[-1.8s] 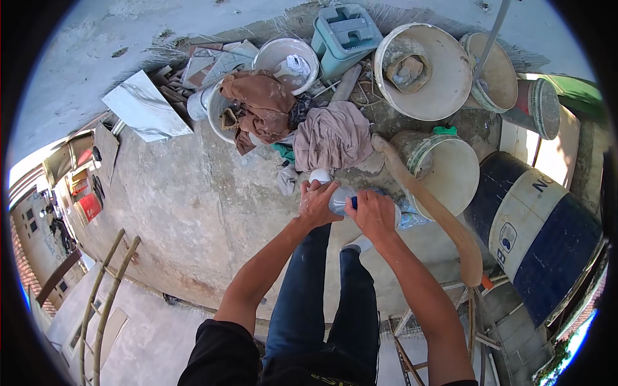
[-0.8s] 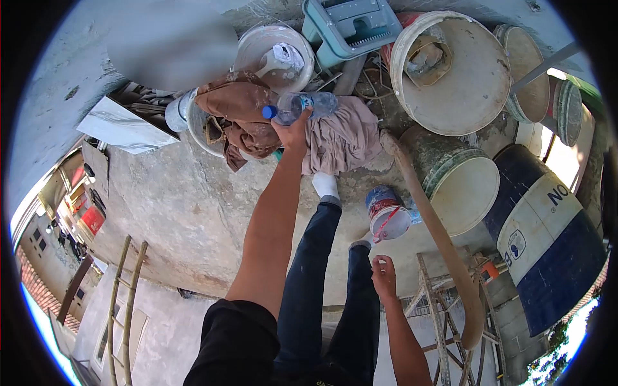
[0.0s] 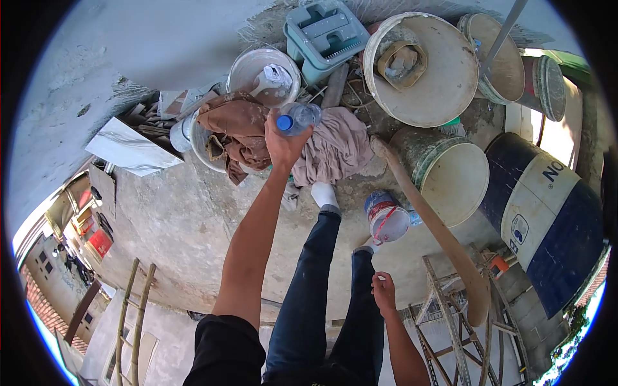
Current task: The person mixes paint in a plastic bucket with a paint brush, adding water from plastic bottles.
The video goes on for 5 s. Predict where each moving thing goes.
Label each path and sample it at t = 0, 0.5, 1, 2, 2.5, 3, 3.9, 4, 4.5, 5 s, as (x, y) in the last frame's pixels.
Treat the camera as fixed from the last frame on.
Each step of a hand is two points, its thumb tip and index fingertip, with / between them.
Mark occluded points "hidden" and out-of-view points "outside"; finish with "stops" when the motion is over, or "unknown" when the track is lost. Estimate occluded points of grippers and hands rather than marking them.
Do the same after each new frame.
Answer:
clear plastic bottle with dark blue cap: (298, 118) (292, 138) (341, 227) (513, 313) (516, 185) (484, 110) stops
left hand: (310, 127)/(278, 110) (312, 168)/(278, 131) (417, 335)/(390, 345) (514, 353)/(534, 341) (502, 265)/(490, 254) (452, 298)/(446, 300) (459, 294)/(453, 294) (457, 295)/(451, 295) (418, 321)/(416, 320) (382, 335)/(381, 333)
right hand: (373, 276)/(375, 275) (376, 291)/(378, 287) (420, 317)/(422, 314) (525, 373)/(539, 364) (542, 206)/(550, 190) (509, 123)/(514, 111) (509, 127)/(516, 113) (509, 138)/(519, 126) (496, 232)/(497, 228) (482, 278)/(484, 275)

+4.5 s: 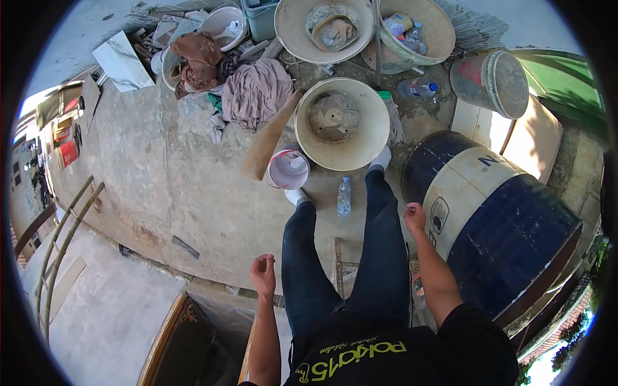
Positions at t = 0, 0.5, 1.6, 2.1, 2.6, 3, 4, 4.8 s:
blue and white paint bucket with red handle: (289, 169) (289, 169) (289, 169) (289, 176) (290, 178) (291, 180) (214, 226) (175, 293)
clear plastic bottle with light blue cap: (344, 197) (344, 197) (344, 197) (318, 209) (323, 200) (319, 186) (304, 245) (350, 320)
clear plastic bottle with light blue cap: (351, 164) (351, 164) (351, 164) (351, 164) (351, 164) (360, 162) (296, 206) (344, 288)
left hand: (269, 255)/(271, 256) (236, 265)/(237, 265) (275, 188)/(255, 167) (276, 164)/(268, 155) (275, 167)/(273, 165) (279, 182)/(276, 181) (203, 238)/(201, 238) (176, 309)/(177, 306)
right hand: (407, 209)/(408, 205) (382, 260)/(385, 257) (327, 202)/(336, 196) (322, 196)/(330, 190) (327, 184)/(333, 180) (345, 154)/(342, 161) (289, 212)/(304, 201) (329, 301)/(347, 291)

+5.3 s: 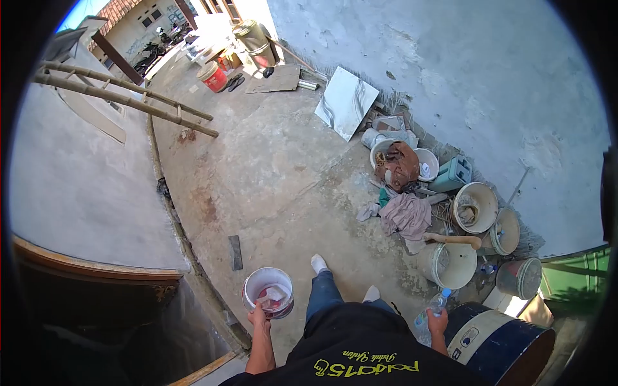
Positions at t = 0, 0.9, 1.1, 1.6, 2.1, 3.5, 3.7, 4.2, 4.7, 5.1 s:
blue and white paint bucket with red handle: (268, 292) (232, 279) (220, 258) (192, 189) (186, 134) (171, 84) (165, 87) (158, 89) (165, 70) (178, 53)
clear plastic bottle with light blue cap: (423, 330) hidden hidden (275, 130) hidden (238, 75) (222, 67) (210, 71) (197, 73) (197, 70)
clear plastic bottle with light blue cap: (437, 304) (352, 204) (324, 171) (241, 93) (252, 100) (214, 54) (200, 48) (189, 52) (182, 49) (184, 43)
left hand: (258, 300)/(257, 304) (222, 284)/(225, 293) (211, 263)/(216, 270) (183, 191)/(186, 201) (179, 137)/(178, 143) (167, 84)/(167, 88) (162, 86)/(162, 91) (155, 89)/(155, 93) (161, 71)/(160, 75) (174, 54)/(173, 56)
right hand: (427, 311)/(439, 310) (345, 218)/(362, 215) (319, 185)/(335, 182) (243, 101)/(253, 96) (248, 110)/(261, 110) (214, 59)/(221, 58) (202, 52)/(207, 51) (191, 55)/(197, 54) (184, 53)/(189, 53) (186, 49)/(190, 48)

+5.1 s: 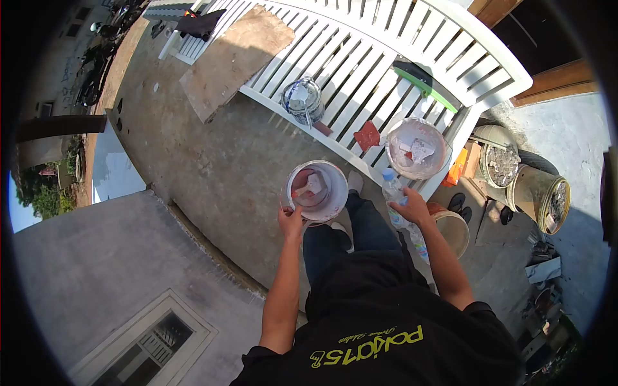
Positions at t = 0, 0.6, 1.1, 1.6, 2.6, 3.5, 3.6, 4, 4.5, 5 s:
blue and white paint bucket with red handle: (317, 191) (354, 136) (351, 119) (351, 118) (351, 118) (353, 112) (353, 113) (351, 113) (356, 116) (362, 115)
paint brush with red-tipped handle: (310, 185) (310, 185) (310, 185) (310, 185) (310, 185) (348, 125) (347, 121) (357, 118) stops
clear plastic bottle with light blue cap: (418, 241) (380, 243) (382, 223) (388, 205) (388, 205) (388, 205) (388, 205) (388, 205) (388, 205) hidden
clear plastic bottle with light blue cap: (394, 196) (375, 173) (376, 137) (385, 135) (378, 142) stops
left hand: (301, 207)/(292, 208) (336, 142)/(328, 144) (341, 126)/(333, 128) (346, 164)/(342, 168) (349, 126)/(346, 123) (346, 130)/(342, 121) (342, 131)/(333, 122) (340, 128)/(334, 129) (342, 131)/(337, 127) (348, 128)/(342, 125)
right hand: (392, 205)/(403, 191) (371, 176)/(384, 174) (368, 153)/(380, 141) (366, 155)/(364, 142) (371, 165)/(373, 154) (345, 120)/(347, 122) (347, 120)/(350, 121) (359, 127)/(363, 124) stops

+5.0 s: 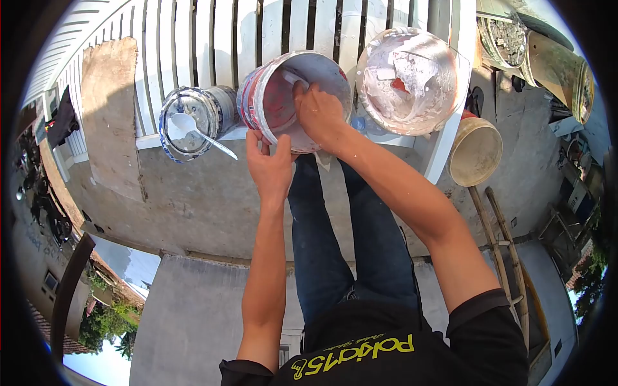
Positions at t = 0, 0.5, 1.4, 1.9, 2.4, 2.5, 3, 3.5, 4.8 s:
blue and white paint bucket with red handle: (295, 101) (302, 99) (293, 108) (296, 129) (292, 153) (290, 161) (292, 258) (302, 319) (532, 255)
paint brush with red-tipped handle: (294, 80) (302, 80) (312, 116) stops
clear plastic bottle with light blue cap: hidden hidden hidden hidden (394, 132) (396, 134) (375, 143) (440, 260) hidden
clear plastic bottle with light blue cap: (360, 123) (360, 123) (360, 123) (349, 127) (363, 154) (362, 154) (371, 215) (437, 306) (470, 306)
left hand: (286, 136)/(274, 137) (291, 134)/(277, 134) (273, 148)/(262, 147) (277, 175)/(265, 171) (275, 202)/(263, 197) (275, 209)/(263, 204) (282, 280)/(271, 276) (295, 323)/(286, 318) (526, 267)/(525, 263)
right hand: (303, 102)/(304, 91) (307, 105)/(310, 107) (350, 154)/(367, 121) (336, 140)/(357, 105) (339, 143)/(347, 114) (340, 146)/(347, 114) (363, 201)/(378, 166) (431, 290)/(446, 278) (457, 299)/(453, 296)

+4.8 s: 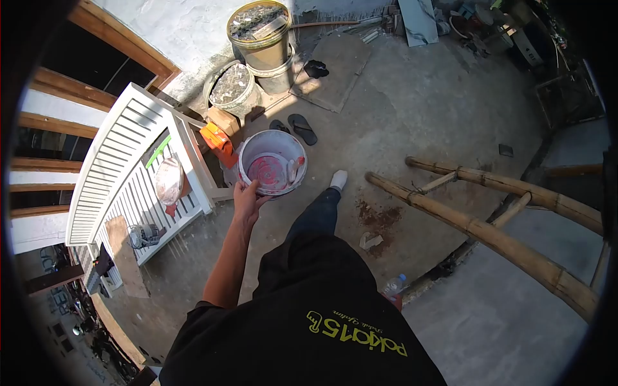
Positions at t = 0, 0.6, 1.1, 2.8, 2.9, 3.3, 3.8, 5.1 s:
blue and white paint bucket with red handle: (272, 163) (374, 52) (438, 22) hidden (563, 62) hidden hidden hidden
clear plastic bottle with light blue cap: (393, 288) hidden hidden hidden (541, 126) (547, 126) hidden hidden
left hand: (257, 180)/(252, 180) (359, 58)/(353, 57) (431, 21)/(423, 19) unknown
right hand: (379, 291)/(393, 293) (427, 201)/(433, 216) (464, 149)/(464, 167) unknown

